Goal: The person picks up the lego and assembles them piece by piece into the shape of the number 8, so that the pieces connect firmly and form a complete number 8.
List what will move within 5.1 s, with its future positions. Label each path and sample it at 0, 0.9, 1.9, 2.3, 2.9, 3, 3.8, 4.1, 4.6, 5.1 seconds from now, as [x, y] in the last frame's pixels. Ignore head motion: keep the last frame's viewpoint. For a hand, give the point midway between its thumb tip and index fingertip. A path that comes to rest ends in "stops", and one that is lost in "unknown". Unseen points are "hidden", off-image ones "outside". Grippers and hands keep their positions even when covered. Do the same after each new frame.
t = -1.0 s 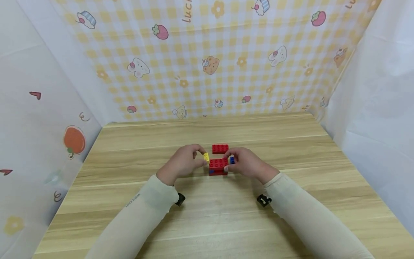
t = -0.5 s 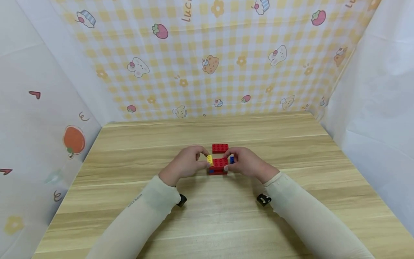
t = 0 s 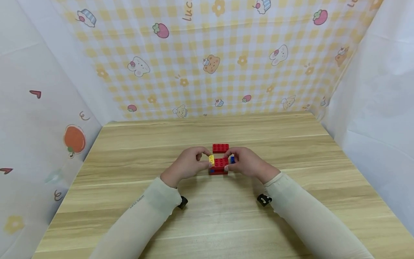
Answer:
right hand: [222, 165] [222, 165] [222, 165] [222, 165] [222, 163] [222, 162] [231, 153] [231, 157] [231, 160] [231, 161]

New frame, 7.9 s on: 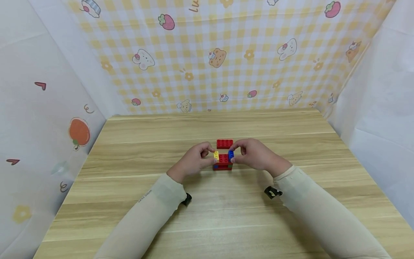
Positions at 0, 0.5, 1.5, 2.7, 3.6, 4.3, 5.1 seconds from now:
right hand: [228, 158] [230, 157] [228, 157] [228, 158] [228, 157] [230, 146] [229, 140]

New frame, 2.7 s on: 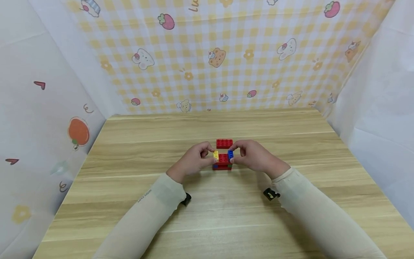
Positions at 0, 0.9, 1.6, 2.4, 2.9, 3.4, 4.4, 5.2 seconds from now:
right hand: [227, 157] [227, 157] [230, 145] [228, 140] [227, 140] [227, 143] [229, 144] [231, 139]

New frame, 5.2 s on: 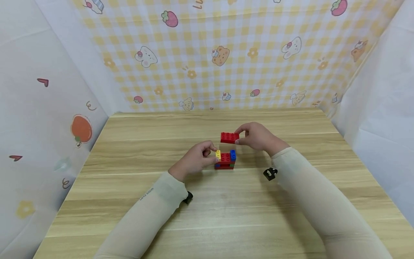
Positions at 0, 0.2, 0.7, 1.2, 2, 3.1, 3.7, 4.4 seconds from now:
long red lego brick: [230, 137] [230, 137] [229, 142] [227, 148] stops
right hand: [233, 139] [234, 139] [233, 144] [232, 150] stops

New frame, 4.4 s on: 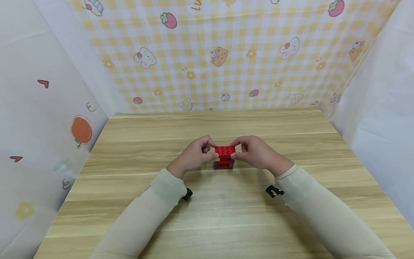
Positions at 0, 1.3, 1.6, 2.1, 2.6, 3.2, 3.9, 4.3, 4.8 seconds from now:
small yellow lego brick: [217, 160] [217, 150] stops
small blue lego brick: [232, 159] [230, 150] stops
long red lego brick: [225, 151] [223, 142] [223, 141] [223, 142] [222, 143] stops
right hand: [229, 153] [227, 141] [226, 140] [226, 145] [227, 153] stops

